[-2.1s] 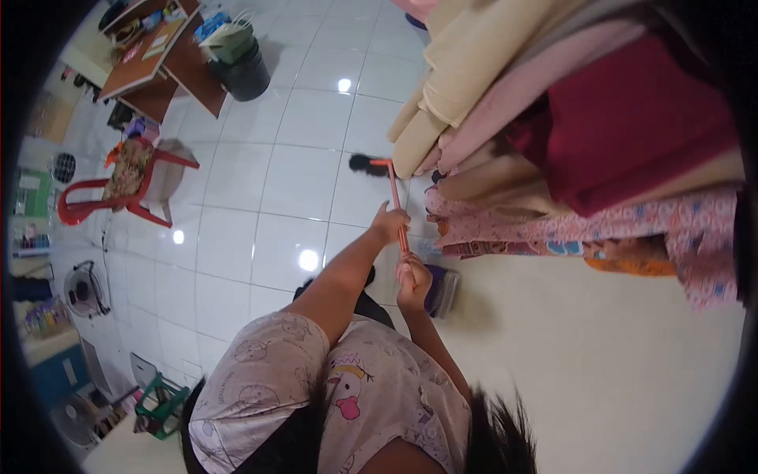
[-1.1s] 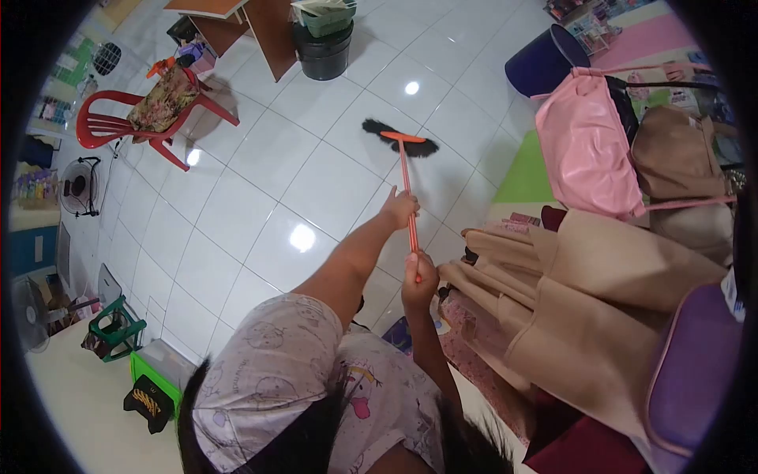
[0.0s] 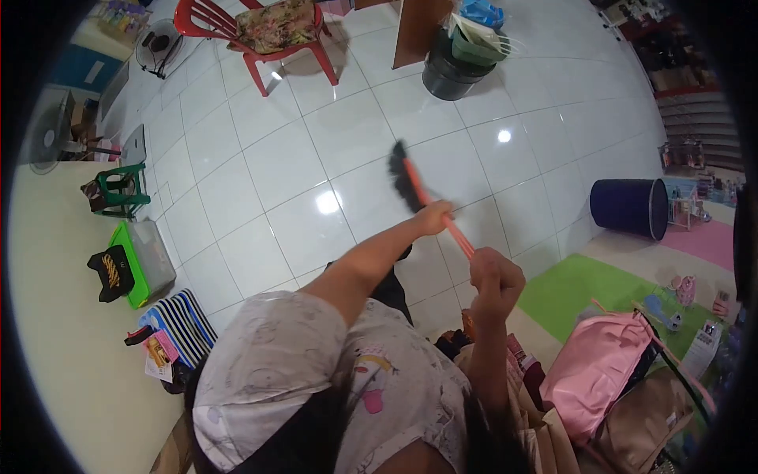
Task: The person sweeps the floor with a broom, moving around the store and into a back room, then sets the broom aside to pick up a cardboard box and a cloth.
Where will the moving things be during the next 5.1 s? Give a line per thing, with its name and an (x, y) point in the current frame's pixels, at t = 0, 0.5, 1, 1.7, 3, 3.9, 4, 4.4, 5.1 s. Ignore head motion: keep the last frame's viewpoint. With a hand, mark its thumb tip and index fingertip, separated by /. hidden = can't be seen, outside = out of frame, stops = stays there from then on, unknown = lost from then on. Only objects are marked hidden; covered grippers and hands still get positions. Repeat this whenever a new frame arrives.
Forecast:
orange broom with black bristles: (451, 226) (456, 206) (500, 148) (457, 77) (554, 125) (588, 213) (587, 193) (610, 199) (614, 186)
left hand: (448, 220)/(449, 216) (438, 210)/(431, 206) (486, 163)/(483, 162) (438, 101)/(432, 99) (532, 148)/(536, 142) (546, 220)/(546, 221) (549, 195)/(550, 195) (584, 205)/(581, 197) (578, 186)/(577, 189)
right hand: (486, 252)/(485, 284) (587, 234)/(568, 259) (565, 142)/(556, 166) (549, 83)/(528, 94) (574, 114)/(569, 124) (637, 202)/(629, 208) (629, 198)/(620, 200) (638, 256)/(632, 244) (658, 217)/(646, 206)

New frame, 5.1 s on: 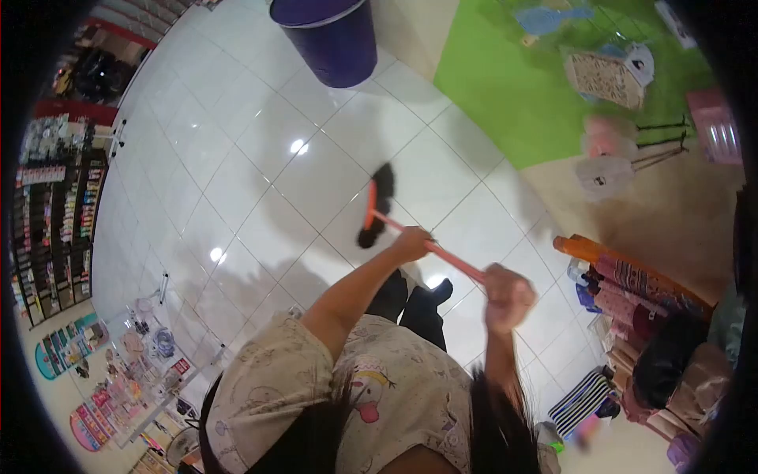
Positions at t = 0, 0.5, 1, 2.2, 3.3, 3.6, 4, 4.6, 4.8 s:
orange broom with black bristles: (432, 248) (462, 226) (490, 199) (445, 77) (327, 40) (277, 52) (251, 66) (218, 58) (204, 57)
left hand: (430, 249)/(432, 243) (467, 228)/(464, 223) (493, 210)/(478, 210) (443, 98)/(434, 106) (345, 69)/(343, 72) (297, 70)/(293, 73) (282, 85)/(281, 95) (240, 73)/(243, 79) (228, 66)/(230, 75)
right hand: (524, 285)/(505, 303) (620, 286)/(589, 306) (542, 229)/(545, 241) (512, 31)/(511, 60) outside (299, 3)/(297, 20) outside (184, 23)/(200, 18) (180, 20)/(195, 15)

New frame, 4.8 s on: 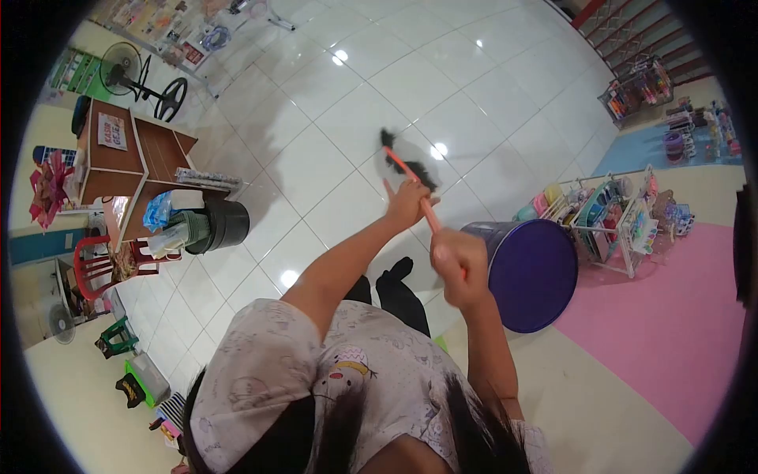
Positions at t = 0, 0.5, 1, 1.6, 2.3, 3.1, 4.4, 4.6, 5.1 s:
orange broom with black bristles: (425, 206) (344, 219) (421, 113) (332, 115) (386, 29) (490, 31) (578, 50) (582, 73) (543, 48)
left hand: (436, 202)/(425, 200) (344, 218)/(339, 220) (437, 131)/(431, 128) (341, 139)/(336, 146) (413, 67)/(395, 72) (490, 56)/(482, 61) (569, 91)/(561, 86) (563, 117)/(555, 113) (522, 65)/(519, 63)
right hand: (442, 247)/(448, 265) (389, 209)/(390, 231) (388, 123)/(403, 131) (375, 54)/(382, 78) outside outside/(513, 9) (636, 30)/(624, 37) (604, 23)/(606, 31) (573, 41)/(566, 42)

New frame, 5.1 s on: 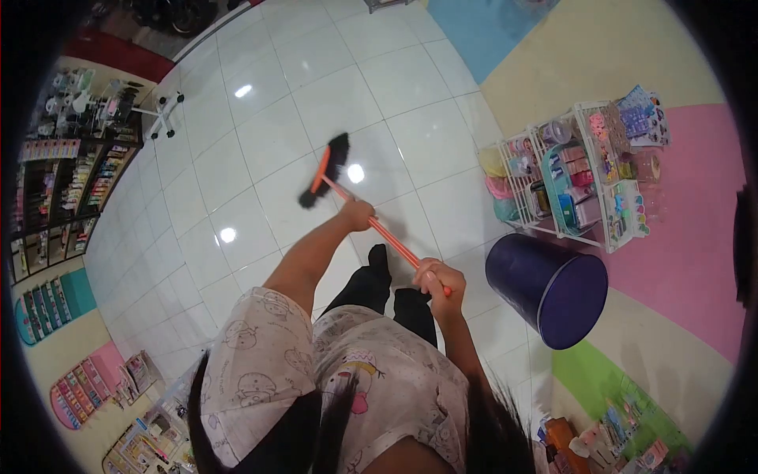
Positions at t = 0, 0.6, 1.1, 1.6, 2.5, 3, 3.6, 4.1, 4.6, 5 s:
orange broom with black bristles: (375, 224) (497, 174) (417, 99) (501, 34) outside (280, 189) (195, 54) (215, 178) (160, 123) (124, 135)
left hand: (374, 224)/(367, 220) (491, 184)/(487, 181) (410, 116)/(401, 117) (508, 67)/(500, 69) (317, 12)/(306, 22) (307, 201)/(310, 210) (223, 55)/(226, 60) (245, 188)/(251, 194) (191, 113)/(196, 118) (164, 122)/(166, 125)
right hand: (431, 275)/(429, 287) (533, 186)/(528, 197) (511, 88)/(510, 107) outside/(528, 7) outside (236, 131)/(249, 121) (157, 34)/(171, 29) (171, 130)/(179, 130) (115, 109)/(120, 108) (74, 85)/(85, 90)

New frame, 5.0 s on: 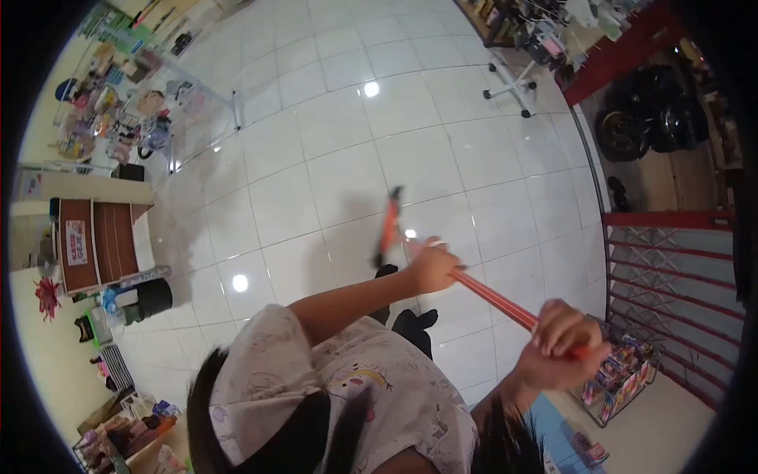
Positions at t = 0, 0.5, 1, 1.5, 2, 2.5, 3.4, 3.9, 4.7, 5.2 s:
orange broom with black bristles: (455, 274) (501, 284) (588, 286) (409, 141) (429, 46) (490, 43) (506, 31) (508, 16) (503, 19) (511, 24)
left hand: (460, 275)/(455, 273) (487, 280)/(484, 278) (556, 280)/(547, 276) (387, 158)/(383, 158) (425, 73)/(424, 72) (498, 93)/(493, 93) (496, 62)/(494, 58) (494, 59)/(493, 55) (488, 50)/(487, 48) (496, 65)/(494, 62)
right hand: (606, 346)/(562, 354) (579, 303)/(560, 332) (664, 346)/(639, 353) (476, 112)/(480, 133) (462, 18)/(459, 28) outside (529, 2)/(519, 5) outside outside outside

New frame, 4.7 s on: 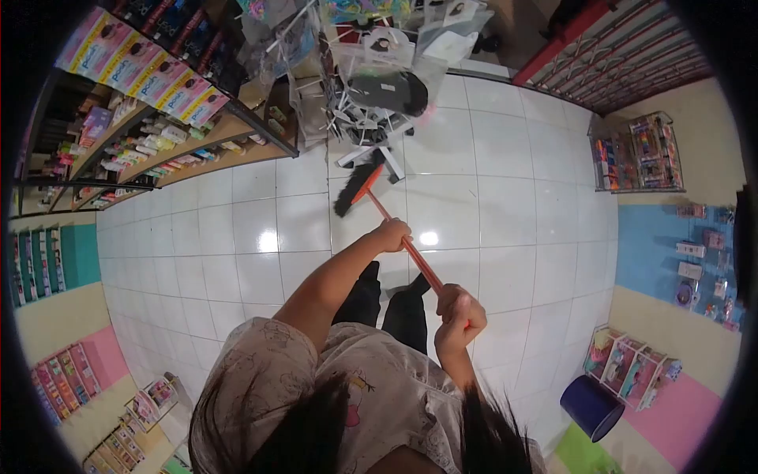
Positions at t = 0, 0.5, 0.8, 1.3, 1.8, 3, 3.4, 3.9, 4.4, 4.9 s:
orange broom with black bristles: (409, 245) (463, 273) (514, 247) (554, 228) (562, 248) (575, 201) (628, 278) (606, 257) (645, 274) (646, 226)
left hand: (407, 242)/(401, 240) (462, 267)/(452, 263) (502, 239)/(490, 241) (532, 221)/(523, 222) (533, 239)/(527, 240) (542, 204)/(540, 199) (594, 294)/(591, 287) (576, 251)/(576, 248) (620, 277)/(618, 274) (623, 231)/(620, 228)
right hand: (464, 297)/(451, 319) (467, 312)/(478, 332) (559, 332)/(566, 336) (608, 241)/(600, 259) (609, 277)/(609, 279) (618, 238)/(609, 247) (685, 328)/(674, 330) (643, 296)/(630, 299) (678, 334)/(670, 337) (682, 253)/(674, 259)

